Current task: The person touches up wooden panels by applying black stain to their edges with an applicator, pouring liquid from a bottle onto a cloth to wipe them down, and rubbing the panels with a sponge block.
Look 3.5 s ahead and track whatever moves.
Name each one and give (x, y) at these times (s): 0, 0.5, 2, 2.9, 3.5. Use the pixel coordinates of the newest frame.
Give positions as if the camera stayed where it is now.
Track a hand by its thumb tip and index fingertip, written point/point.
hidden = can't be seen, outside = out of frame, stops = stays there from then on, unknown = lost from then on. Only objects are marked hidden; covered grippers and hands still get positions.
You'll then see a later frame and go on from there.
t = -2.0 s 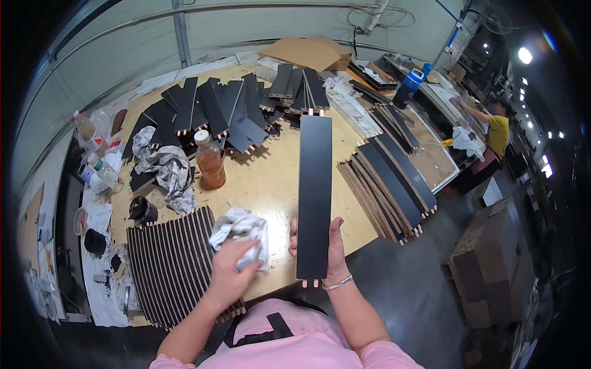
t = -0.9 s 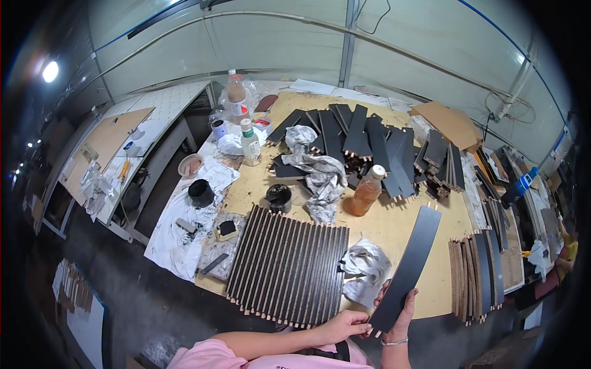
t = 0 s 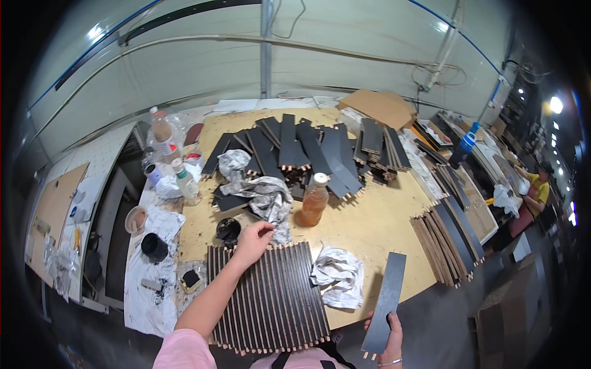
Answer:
black wooden panels with dowels: (385, 304) (393, 298) (389, 263) (386, 269) (386, 268)
left hand: (271, 235)/(270, 226) (257, 203)/(252, 190) (218, 222)/(218, 222) (231, 234)/(231, 232) (215, 229)/(217, 227)
right hand: (393, 314)/(380, 313) (398, 310)/(385, 309) (393, 276)/(382, 275) (392, 281)/(382, 278) (392, 281)/(381, 278)

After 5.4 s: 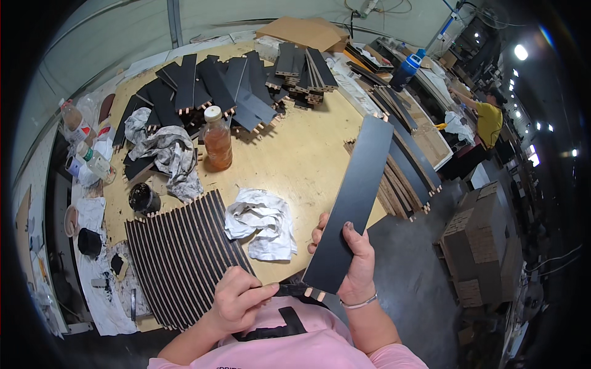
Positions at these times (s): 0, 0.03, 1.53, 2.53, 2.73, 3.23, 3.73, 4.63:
black wooden panels with dowels: (353, 203) (352, 203) (343, 201) (344, 205) (343, 204) (348, 207) (352, 211) (341, 212)
flat metal stain applicator: (291, 289) (289, 289) (287, 287) (291, 297) (290, 295) (279, 288) (281, 292) (284, 291)
right hand: (347, 224)/(331, 216) (346, 224)/(331, 216) (340, 221)/(320, 216) (339, 225)/(322, 217) (337, 224)/(319, 218) (344, 224)/(324, 219) (347, 228)/(330, 220) (340, 226)/(321, 222)

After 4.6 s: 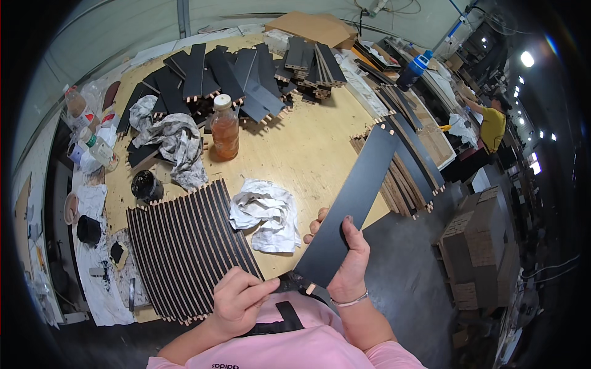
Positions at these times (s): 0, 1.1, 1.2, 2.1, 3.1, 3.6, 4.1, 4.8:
black wooden panels with dowels: (351, 205) (334, 198) (333, 198) (323, 211) (337, 200) (370, 199) (335, 202) (269, 281)
white cloth: (265, 215) (265, 215) (265, 215) (265, 215) (268, 216) (307, 227) (272, 214) (281, 226)
flat metal stain applicator: (290, 282) (304, 294) (307, 292) (138, 198) hidden hidden hidden hidden
left hand: (267, 295)/(275, 282) (278, 300)/(292, 289) (279, 299)/(293, 287) (132, 214)/(131, 204) (279, 222)/(280, 195) (304, 257)/(321, 249) (295, 258)/(289, 230) (181, 279)/(161, 248)
right hand: (349, 218)/(330, 213) (339, 211)/(310, 214) (341, 211)/(308, 216) (350, 217)/(306, 228) (353, 208)/(317, 213) (377, 210)/(349, 208) (327, 220)/(312, 210) (297, 288)/(303, 288)

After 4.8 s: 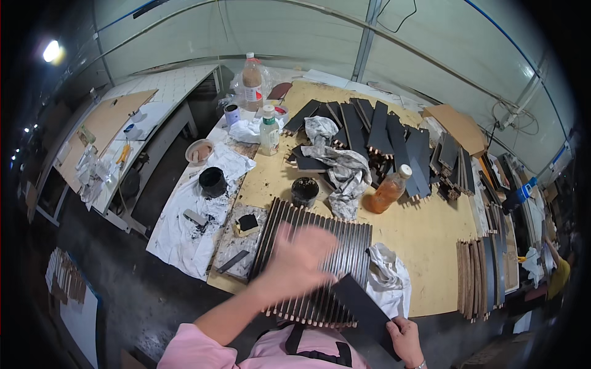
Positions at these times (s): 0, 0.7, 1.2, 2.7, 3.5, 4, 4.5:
black wooden panels with dowels: (368, 315) (375, 311) (384, 320) (411, 334) (444, 307) (429, 320) (419, 328)
yellow and black sponge block: (247, 223) (349, 287) (368, 325) (399, 304) (416, 349) (444, 339) (440, 340)
left hand: (326, 279)/(329, 248) (333, 287)/(343, 276) (365, 337)/(364, 327) (400, 316)/(403, 308) (415, 361)/(419, 350) (442, 349)/(449, 339) (435, 351)/(444, 342)
right hand: (387, 329)/(389, 331) (380, 331)/(377, 331) (401, 346)/(397, 338) (420, 350)/(420, 338) (442, 316)/(433, 310) (431, 329)/(416, 332) (419, 340)/(411, 350)

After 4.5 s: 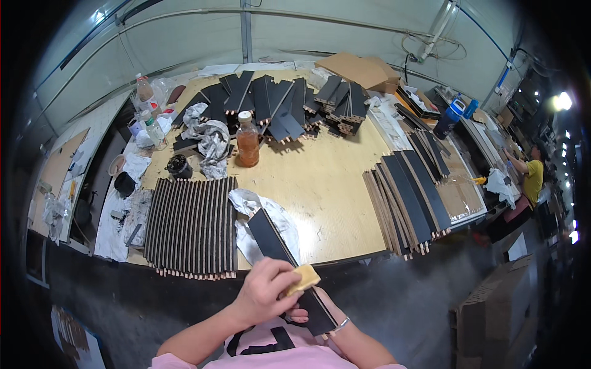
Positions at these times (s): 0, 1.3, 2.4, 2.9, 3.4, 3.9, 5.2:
black wooden panels with dowels: (289, 268) (239, 267) (292, 218) (300, 213) (297, 212) (261, 248) (307, 236)
white cloth: (265, 221) (265, 221) (265, 221) (265, 221) (265, 221) (265, 221) (269, 235)
yellow and black sponge block: (301, 279) (169, 188) (231, 237) (250, 280) (228, 263) (198, 189) (131, 204)
left hand: (295, 293)/(294, 279) (168, 200)/(177, 185) (236, 254)/(234, 231) (247, 295)/(250, 279) (229, 282)/(227, 266) (209, 207)/(201, 189) (265, 229)/(280, 213)
right hand: (297, 284)/(285, 295) (249, 279)/(225, 285) (296, 214)/(291, 201) (303, 210)/(296, 202) (303, 212)/(295, 201) (265, 257)/(254, 239) (310, 233)/(311, 221)

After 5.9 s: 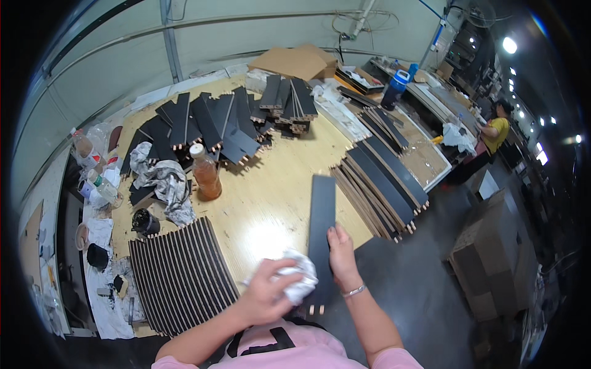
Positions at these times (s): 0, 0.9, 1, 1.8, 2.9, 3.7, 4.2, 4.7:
black wooden panels with dowels: (320, 240) (303, 251) (299, 248) (323, 285) (298, 293) (281, 291) (302, 253) (334, 216)
white cloth: (294, 276) (327, 293) (328, 293) (268, 266) (272, 233) (234, 229) (231, 245) (231, 245)
left hand: (286, 294)/(298, 280) (313, 287)/(325, 281) (320, 297)/(332, 291) (264, 247)/(255, 252) (267, 228)/(255, 205) (224, 228)/(223, 214) (283, 294)/(287, 291) (324, 279)/(323, 268)
right hand: (328, 230)/(321, 228) (310, 252)/(296, 251) (308, 253)/(295, 252) (320, 276)/(297, 287) (303, 294)/(310, 289) (288, 301)/(293, 298) (304, 254)/(300, 256) (339, 215)/(331, 215)

